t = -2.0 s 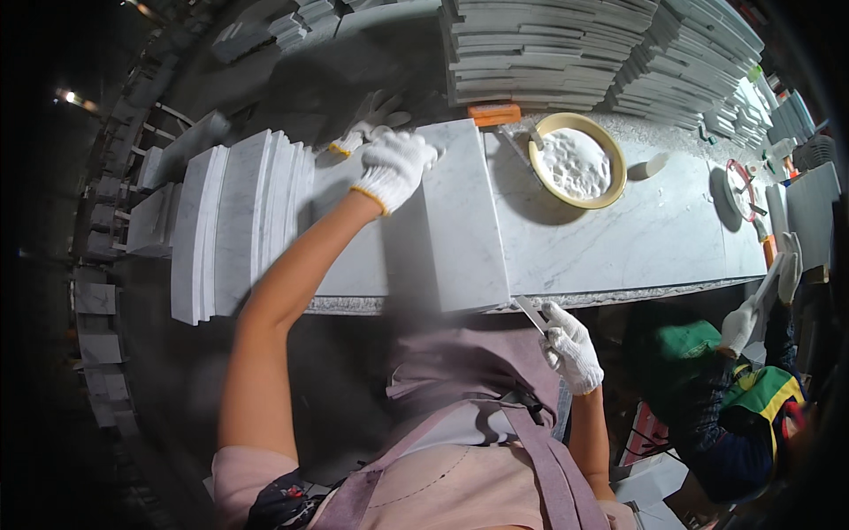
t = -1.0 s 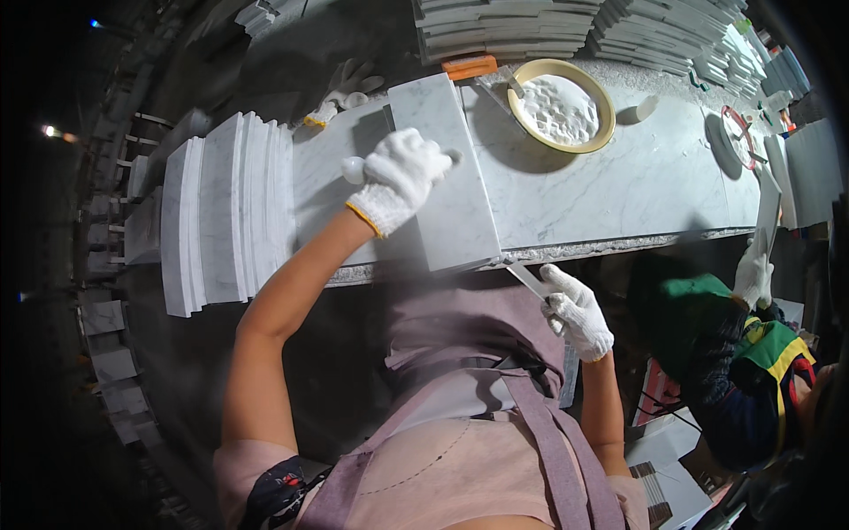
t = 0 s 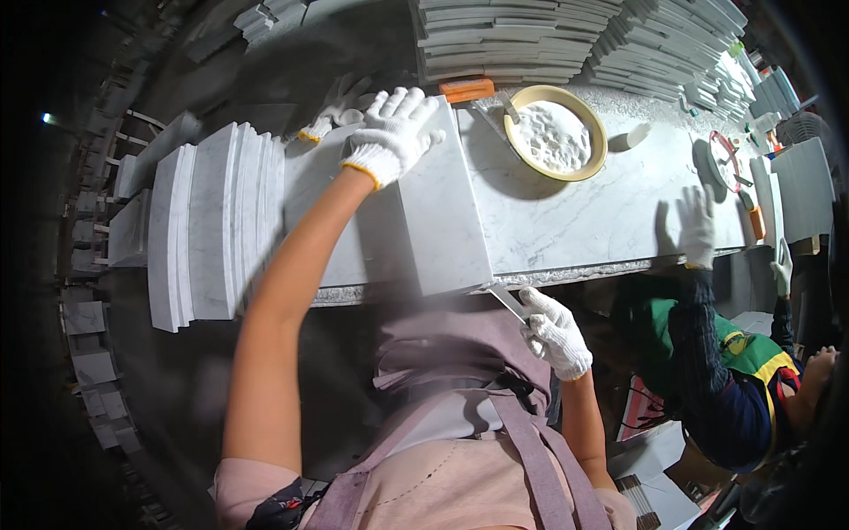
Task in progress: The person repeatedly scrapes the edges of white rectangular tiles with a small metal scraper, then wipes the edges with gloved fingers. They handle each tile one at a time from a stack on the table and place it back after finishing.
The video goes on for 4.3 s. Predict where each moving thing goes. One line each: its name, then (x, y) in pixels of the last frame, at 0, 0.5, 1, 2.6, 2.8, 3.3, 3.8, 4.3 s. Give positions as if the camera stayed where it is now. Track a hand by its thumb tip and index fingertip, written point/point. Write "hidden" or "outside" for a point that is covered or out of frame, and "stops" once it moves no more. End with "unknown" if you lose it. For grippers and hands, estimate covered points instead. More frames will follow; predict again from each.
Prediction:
white rectangular marble tile: (440, 196) (440, 196) (440, 196) (429, 195) (333, 188) (150, 238) (170, 233) (160, 236)
small flat metal scraper: (511, 303) (551, 262) (577, 154) (572, 163) stops
small whitish rubbing stone: (373, 160) (346, 153) stops
left hand: (433, 135)/(426, 102) (495, 364)/(511, 329) (388, 276)/(390, 267) (398, 246)/(382, 235) (290, 275)/(293, 251) (130, 282)/(143, 271) (141, 275)/(152, 270) (164, 286)/(157, 264)
right hand: (532, 322)/(520, 293) (571, 276)/(561, 261) (592, 162)/(588, 156) (514, 240)/(518, 215) (516, 238)/(521, 216) (543, 227)/(546, 208) (543, 225)/(549, 206) (534, 231)/(539, 209)

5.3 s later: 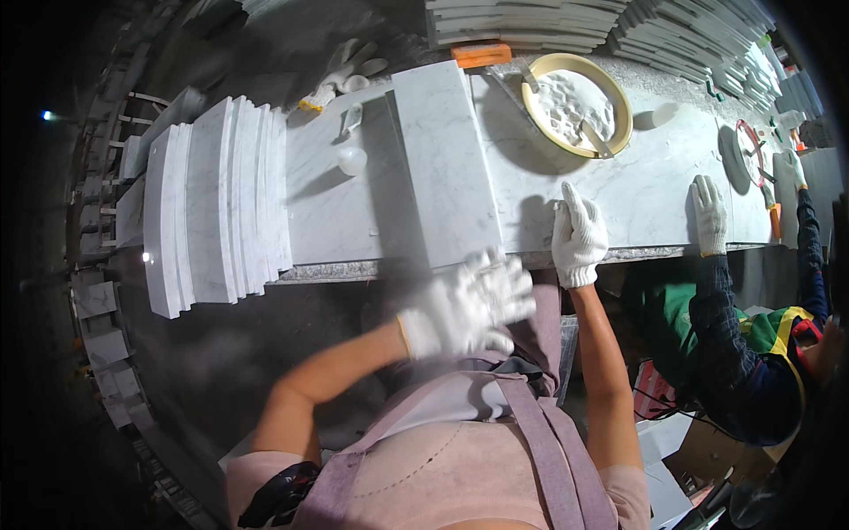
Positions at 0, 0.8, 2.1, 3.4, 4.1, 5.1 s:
small flat metal scraper: (596, 139) (596, 139) (594, 132) (563, 128) (466, 147) hidden
left hand: (505, 351)/(530, 302) (367, 190)/(332, 172) (360, 153)/(336, 153) (363, 158)/(337, 160) (368, 158)/(340, 158) (352, 158)/(321, 158)
right hand: (565, 206)/(566, 184) (571, 196)/(575, 172) (593, 140)/(597, 119) (584, 138)/(579, 131) (492, 158)/(488, 141) (542, 202)/(541, 187)

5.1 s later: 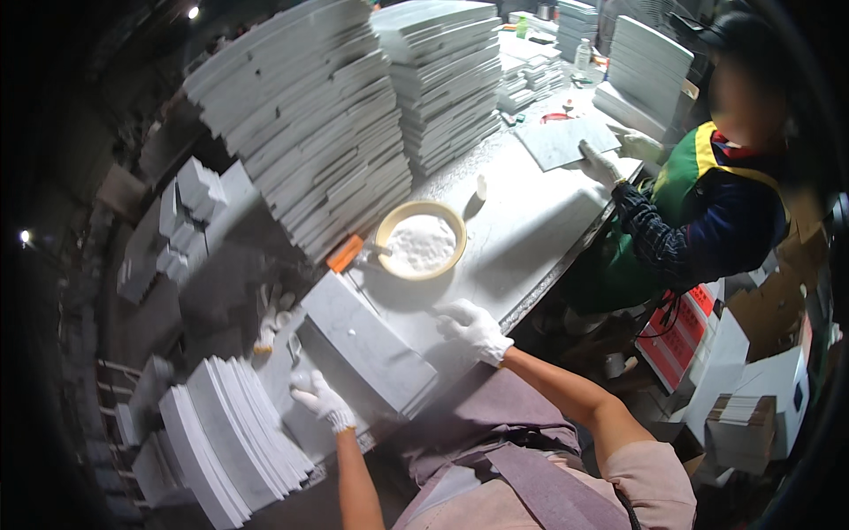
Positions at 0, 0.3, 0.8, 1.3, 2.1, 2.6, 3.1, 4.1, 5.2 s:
small flat metal scraper: hidden hidden hidden (400, 313) (368, 330) (356, 329) (354, 324) (357, 323) (369, 331)
small translucent squeeze bottle: (304, 383) (306, 380) (306, 378) (319, 375) stops
left hand: (311, 373)/(291, 383) (316, 370)/(293, 384) (316, 368)/(301, 377) (327, 366)/(311, 372) stops
right hand: (442, 322)/(437, 312) (439, 312)/(433, 299) (439, 313)/(433, 300) (422, 319)/(403, 303) (381, 335)/(373, 323) (372, 334)/(360, 322) (373, 332)/(357, 320) (375, 329)/(361, 321) (388, 333)/(370, 327)

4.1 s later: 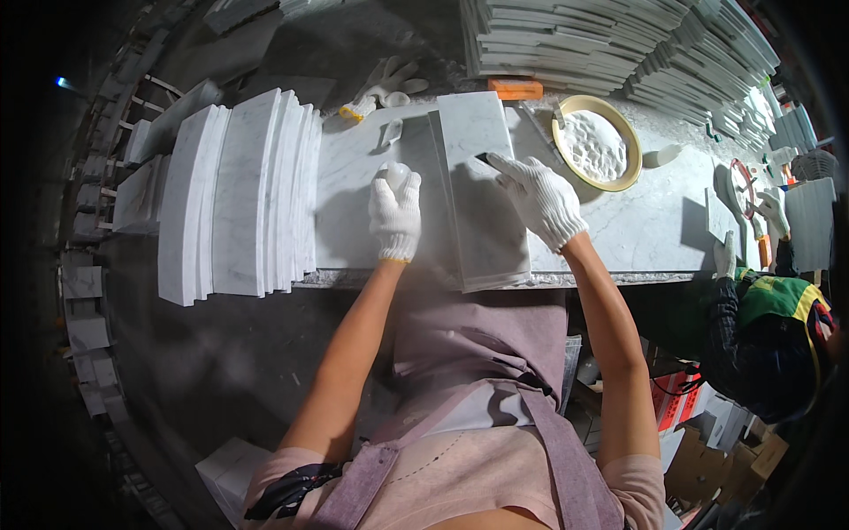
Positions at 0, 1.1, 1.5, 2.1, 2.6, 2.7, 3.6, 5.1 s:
small flat metal scraper: (488, 160) (493, 177) (493, 176) (553, 189) stops
small translucent squeeze bottle: (397, 176) (396, 176) (396, 174) (421, 174) (429, 165) (430, 162) (439, 164) (425, 163)
left hand: (414, 176)/(386, 170) (413, 175)/(385, 169) (413, 174)/(386, 167) (427, 183)/(411, 157) (421, 173)/(429, 146) (420, 171)/(430, 145) (424, 164)/(437, 147) (420, 172)/(425, 146)
right hand: (504, 180)/(493, 161) (512, 195)/(496, 174) (509, 199)/(497, 182) (552, 211)/(557, 183) stops

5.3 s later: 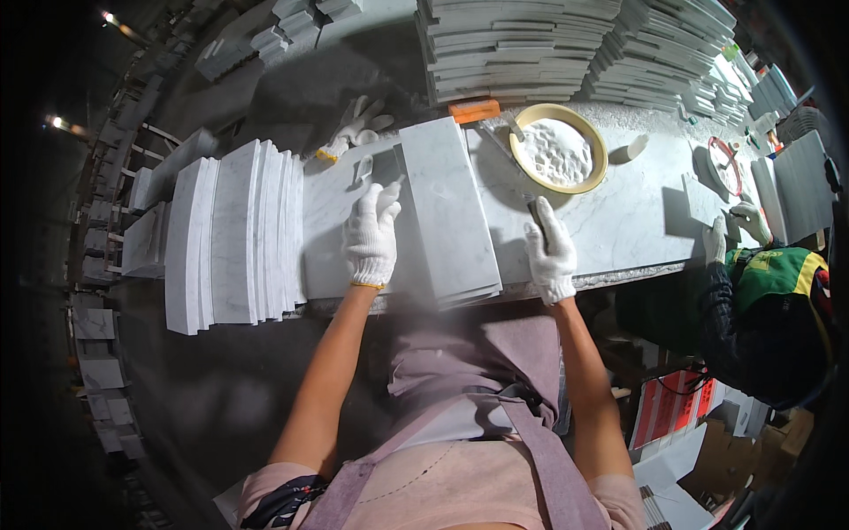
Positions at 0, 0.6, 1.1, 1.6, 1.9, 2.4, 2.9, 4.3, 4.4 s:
small flat metal scraper: (535, 211) (555, 171) (544, 168) (539, 185) (491, 223) (496, 218) (503, 231) (473, 222) (470, 217)
small translucent squeeze bottle: (389, 196) (373, 215) stops
left hand: (394, 206)/(376, 185) (384, 219)/(363, 210) stops
right hand: (533, 223)/(544, 196) (565, 179)/(562, 173) (558, 175)/(552, 170) (553, 190)/(551, 180) (506, 231)/(505, 219) (513, 232)/(518, 207) (516, 249)/(508, 238) (487, 245)/(475, 227) (485, 240)/(473, 221)

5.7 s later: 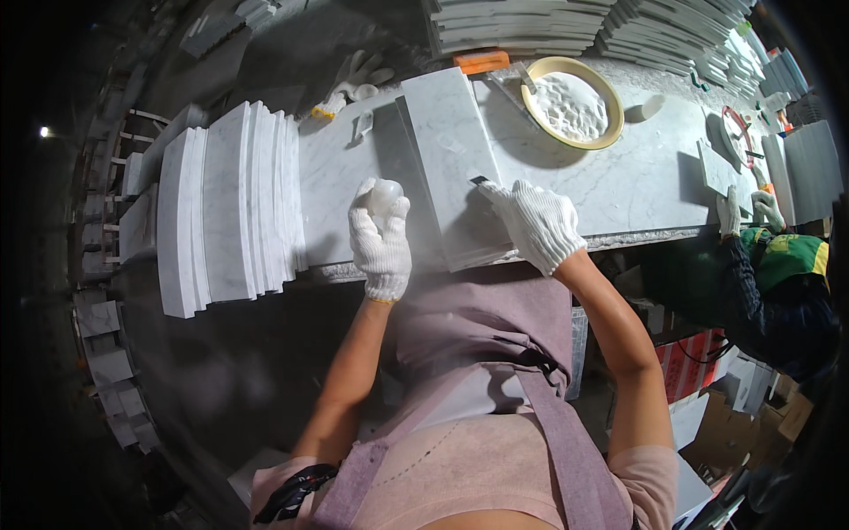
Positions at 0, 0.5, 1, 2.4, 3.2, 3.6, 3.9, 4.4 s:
small flat metal scraper: (483, 183) (479, 179) (528, 160) (534, 161) (534, 161) (534, 160) (535, 161) (560, 202)
small translucent squeeze bottle: (385, 199) (391, 197) (413, 189) (435, 185) (438, 183) (430, 185) (404, 183) (364, 178)
left hand: (401, 200)/(367, 184) (405, 202)/(379, 183) (413, 203)/(399, 173) (414, 189)/(427, 167) (414, 188)/(432, 168) (411, 190)/(425, 168) (409, 193)/(395, 171) (377, 177)/(353, 172)
right hand: (502, 208)/(488, 192) (495, 205)/(484, 187) (537, 196)/(530, 162) (537, 190)/(537, 164) unknown

